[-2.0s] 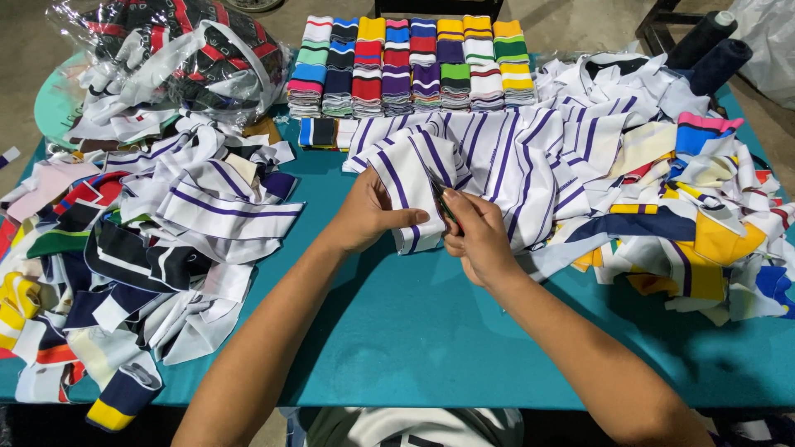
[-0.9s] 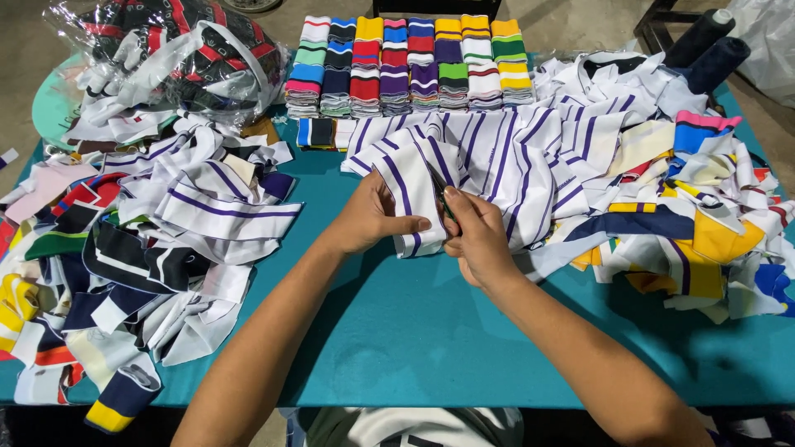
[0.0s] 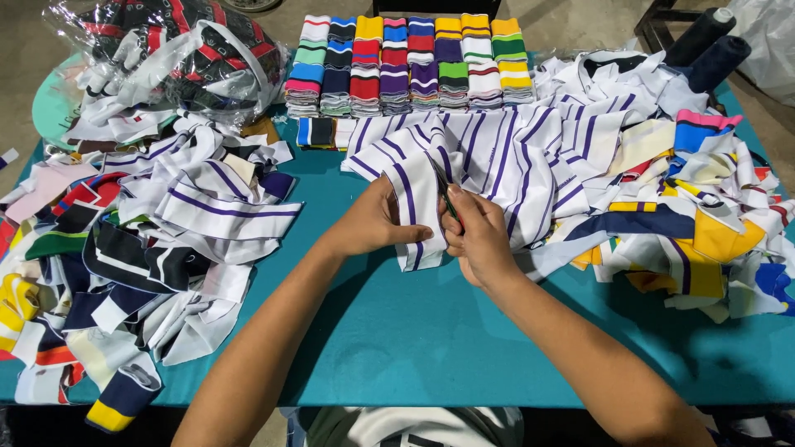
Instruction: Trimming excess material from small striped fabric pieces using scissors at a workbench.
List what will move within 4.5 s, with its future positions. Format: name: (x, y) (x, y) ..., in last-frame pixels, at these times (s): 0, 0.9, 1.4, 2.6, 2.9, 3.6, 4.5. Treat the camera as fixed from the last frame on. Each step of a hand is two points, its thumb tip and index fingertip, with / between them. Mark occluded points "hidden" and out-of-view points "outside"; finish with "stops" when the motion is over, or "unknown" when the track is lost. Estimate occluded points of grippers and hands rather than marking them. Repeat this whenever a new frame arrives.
small thread snips: (446, 196) (473, 183) (477, 185) (441, 190) (441, 193) (441, 192) (449, 190)
left hand: (428, 234)/(436, 182) (421, 224)/(419, 169) (412, 178)/(405, 203) (433, 201)/(425, 180) (435, 203)/(427, 180) (422, 207)/(416, 189) (443, 219)/(444, 188)
right hand: (448, 185)/(437, 209) (461, 181)/(457, 196) (453, 184)/(455, 184) (452, 180)/(449, 225) (451, 182)/(452, 229) (453, 182)/(452, 224) (456, 177)/(452, 222)

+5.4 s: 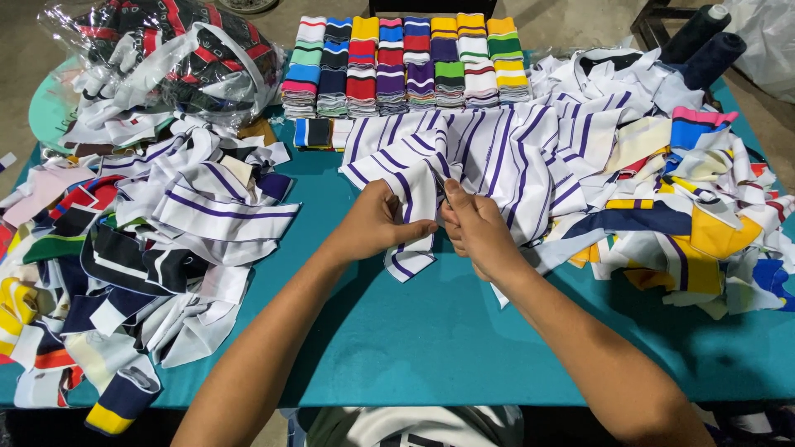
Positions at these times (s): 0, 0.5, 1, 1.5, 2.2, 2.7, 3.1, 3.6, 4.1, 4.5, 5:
small thread snips: (443, 189) (442, 188) (476, 151) (490, 165) (439, 200) (435, 191) stops
white fabric with purple stripes: (473, 164) (473, 164) (461, 167) (457, 166) (469, 163) stops
left hand: (430, 227)/(429, 212) (428, 229)/(419, 220) (441, 243)/(444, 205) (419, 182)/(425, 176) (417, 194)/(406, 171) (427, 197)/(415, 172) (426, 195)/(413, 176) (432, 197)/(422, 173) (428, 206)/(421, 181) (430, 202)/(423, 173) (433, 209)/(426, 181)
right hand: (450, 181)/(461, 225) (451, 180)/(460, 224) (476, 157)/(470, 182) (467, 170)/(474, 172) (447, 183)/(434, 223) (441, 185)/(436, 222) stops

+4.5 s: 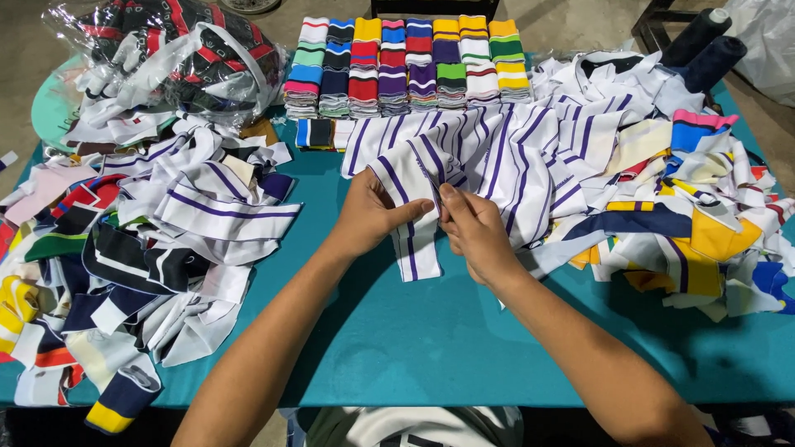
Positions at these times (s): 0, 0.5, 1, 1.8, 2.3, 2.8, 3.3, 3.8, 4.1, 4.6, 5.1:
small thread snips: (437, 191) (437, 191) (438, 191) (444, 193) (443, 192) (442, 189) (501, 156) (480, 174) (474, 178) (445, 215) (436, 205)
white fabric with purple stripes: (472, 164) (473, 164) (473, 164) (474, 165) (473, 164) (473, 163) (461, 167) (451, 171) (454, 171) (471, 168) (471, 167)
left hand: (432, 203)/(425, 175) (434, 210)/(428, 182) (423, 215)/(420, 192) (437, 222)/(437, 201) (438, 229)/(441, 188) (432, 225)/(442, 164) (437, 234)/(436, 172) (415, 178)/(409, 200) (400, 182)/(348, 144) (418, 188)/(361, 104) (418, 194)/(355, 101)
right hand: (445, 184)/(443, 222) (445, 184)/(441, 221) (445, 185)/(441, 221) (449, 183)/(442, 219) (450, 181)/(443, 219) (446, 186)/(448, 223) (484, 154)/(479, 169) (455, 183)/(469, 196) (474, 169)/(456, 195) (449, 192)/(449, 242) (444, 190)/(444, 229)

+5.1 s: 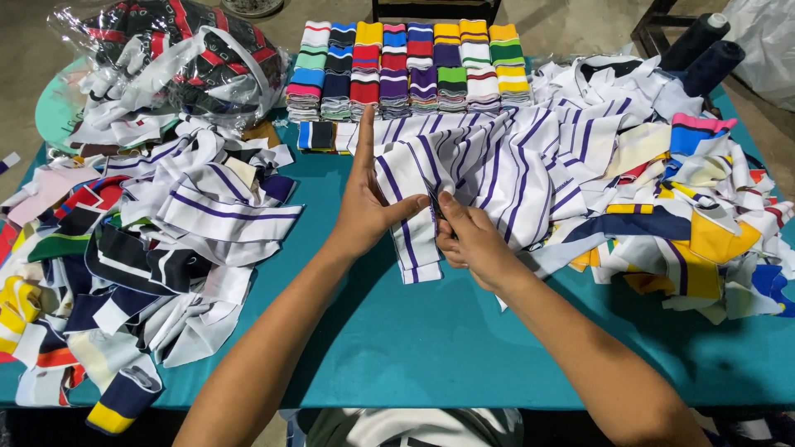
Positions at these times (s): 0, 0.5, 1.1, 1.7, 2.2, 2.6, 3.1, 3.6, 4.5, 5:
left hand: (419, 196)/(357, 104) (428, 193)/(358, 101) (433, 202)/(370, 104) (439, 210)/(386, 112) (440, 211)/(387, 111) (446, 221)/(402, 117) (443, 219)/(403, 117) (444, 221)/(402, 118) (443, 218)/(403, 117) (443, 223)/(409, 120)

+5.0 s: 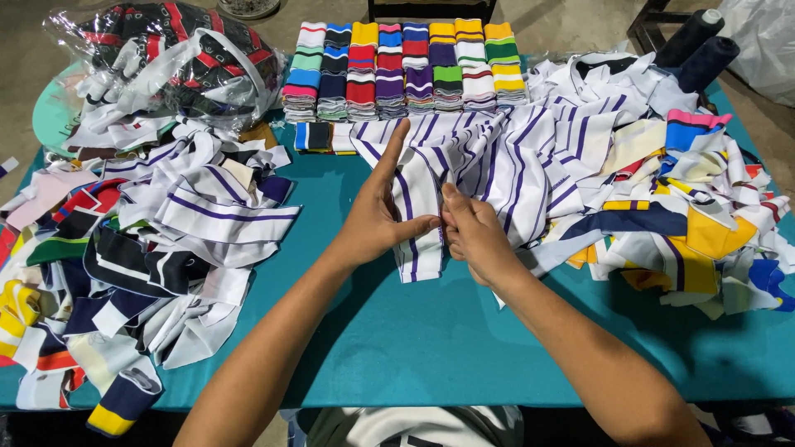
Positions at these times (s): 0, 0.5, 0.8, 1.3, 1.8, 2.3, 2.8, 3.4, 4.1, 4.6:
small thread snips: (441, 196) (443, 195) (443, 194) (461, 185) (472, 181) (494, 171) (502, 169) (512, 167) (456, 213) (443, 211)
white fabric with purple stripes: (473, 166) (473, 166) (472, 167) (464, 166) (452, 173) (451, 186) (462, 176) (451, 192) (447, 182) (444, 177)
left hand: (439, 221)/(404, 119) (439, 229)/(410, 122) (438, 231)/(413, 124) (426, 214)/(392, 114) (381, 184)/(390, 159) (395, 188)/(388, 171) (372, 168)/(392, 139) (375, 170)/(394, 145) (398, 181)/(411, 156) (395, 191)/(397, 151)
right hand: (447, 184)/(453, 227) (449, 180)/(452, 224) (449, 179)/(453, 227) (468, 173)/(466, 218) (474, 189)/(472, 165) (473, 170)/(494, 142) (553, 145)/(543, 145) (496, 166)/(499, 162) (452, 223)/(449, 197) (415, 224)/(419, 194)

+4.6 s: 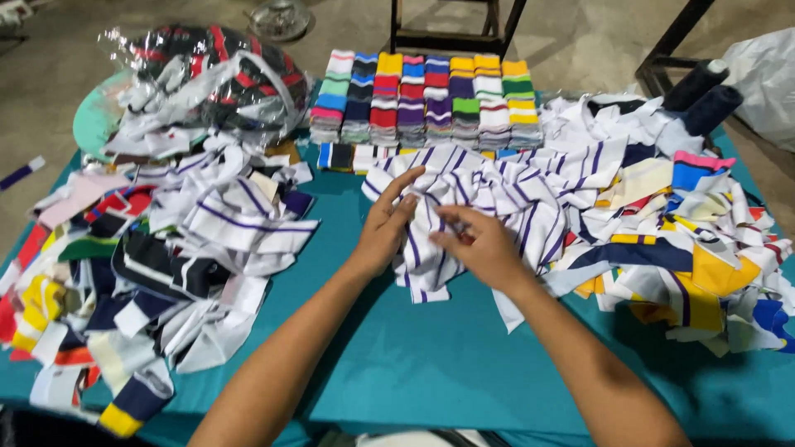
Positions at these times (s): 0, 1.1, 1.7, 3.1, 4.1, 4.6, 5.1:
small thread snips: (458, 230) (474, 224) (454, 233) (452, 226) (454, 225) (455, 222) (456, 218)
white fabric with purple stripes: (462, 197) (467, 200) (474, 203) (478, 202) stops
left hand: (415, 208)/(419, 171) (427, 213)/(424, 162) (425, 216)/(418, 168) (447, 239)/(432, 182) (450, 254)/(440, 182) (452, 260)/(444, 183) (450, 265)/(442, 176)
right hand: (432, 240)/(436, 212) (450, 220)/(443, 215) (462, 217)/(443, 257) (454, 214)/(447, 252) (458, 211)/(451, 251) (459, 211)/(454, 252) (460, 211)/(460, 252)

